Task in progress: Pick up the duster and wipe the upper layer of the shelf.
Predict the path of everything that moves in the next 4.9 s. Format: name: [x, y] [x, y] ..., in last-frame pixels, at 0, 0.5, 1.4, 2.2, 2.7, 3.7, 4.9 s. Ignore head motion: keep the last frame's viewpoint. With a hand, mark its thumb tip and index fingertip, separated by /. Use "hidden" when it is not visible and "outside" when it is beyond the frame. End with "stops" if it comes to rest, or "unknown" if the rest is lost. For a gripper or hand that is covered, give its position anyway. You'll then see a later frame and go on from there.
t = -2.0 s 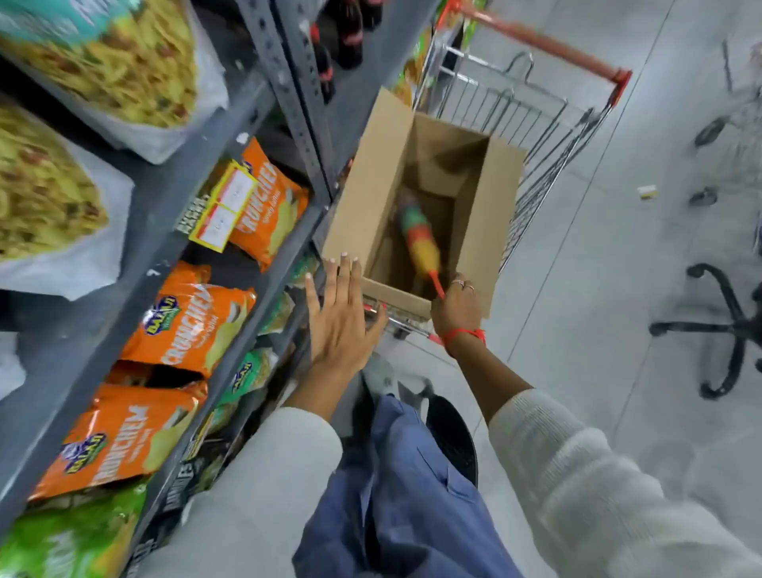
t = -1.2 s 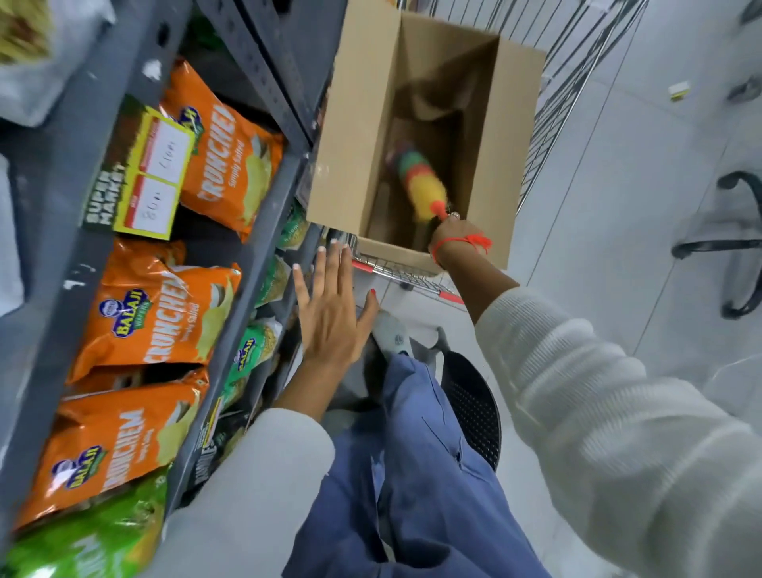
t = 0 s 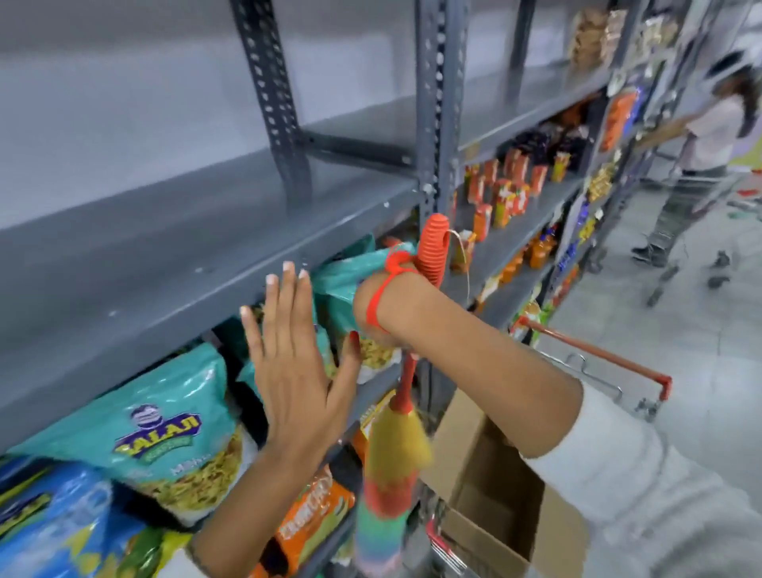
multicolored duster with red handle: [399, 435] outside outside outside outside outside [289, 209]
left hand: [349, 323]/[298, 266] outside [12, 385]/outside [30, 381]/[7, 362] [64, 359]/[58, 351] [207, 309]/[194, 296] [338, 256]/[321, 238]
right hand: [372, 327]/[374, 331] [111, 323]/[95, 339] outside outside outside/[95, 265] [81, 248]/[193, 243] [338, 202]/[402, 206]

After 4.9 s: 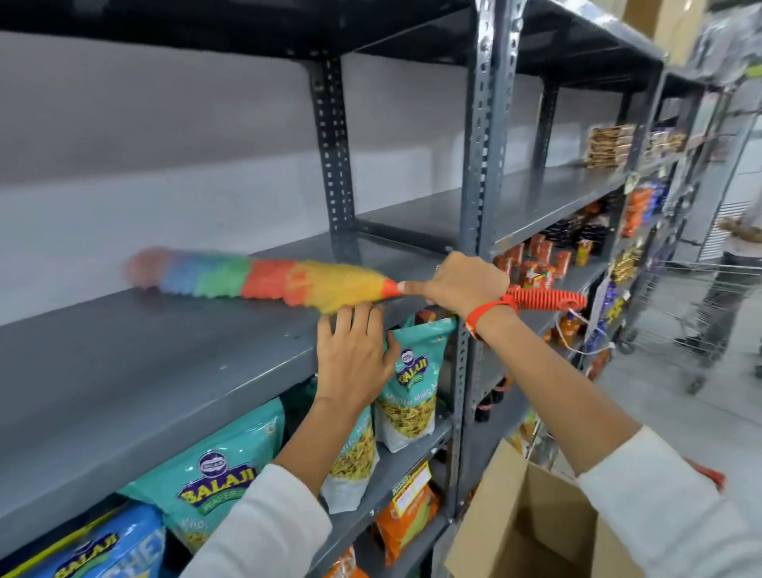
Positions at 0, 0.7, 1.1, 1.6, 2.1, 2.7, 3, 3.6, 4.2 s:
multicolored duster with red handle: [345, 287] [401, 247] [17, 350] outside outside outside outside outside outside
left hand: [385, 328]/[370, 312] [401, 317]/[389, 297] [212, 399]/[197, 368] outside outside outside outside [102, 445]/[91, 435] [190, 417]/[177, 398]
right hand: [388, 284]/[437, 287] [451, 257]/[499, 294] [125, 324]/[209, 327] outside outside outside outside/[18, 346] [57, 321]/[128, 324] [50, 372]/[133, 375]

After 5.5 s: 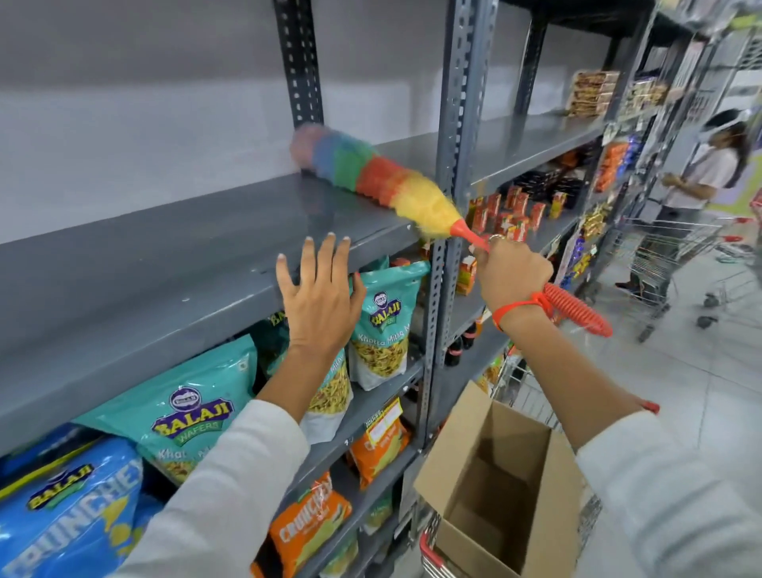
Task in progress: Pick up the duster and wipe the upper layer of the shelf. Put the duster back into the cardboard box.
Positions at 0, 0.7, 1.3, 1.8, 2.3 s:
multicolored duster with red handle: [429, 207] [518, 504] [515, 525] [490, 524] [488, 497]
left hand: [350, 271]/[337, 242] [449, 482]/[439, 437] [462, 517]/[450, 483] [450, 523]/[441, 481] [450, 495]/[438, 460]
right hand: [483, 240]/[494, 265] outside [522, 574]/[522, 577] [507, 568]/[507, 564] [493, 528]/[500, 528]

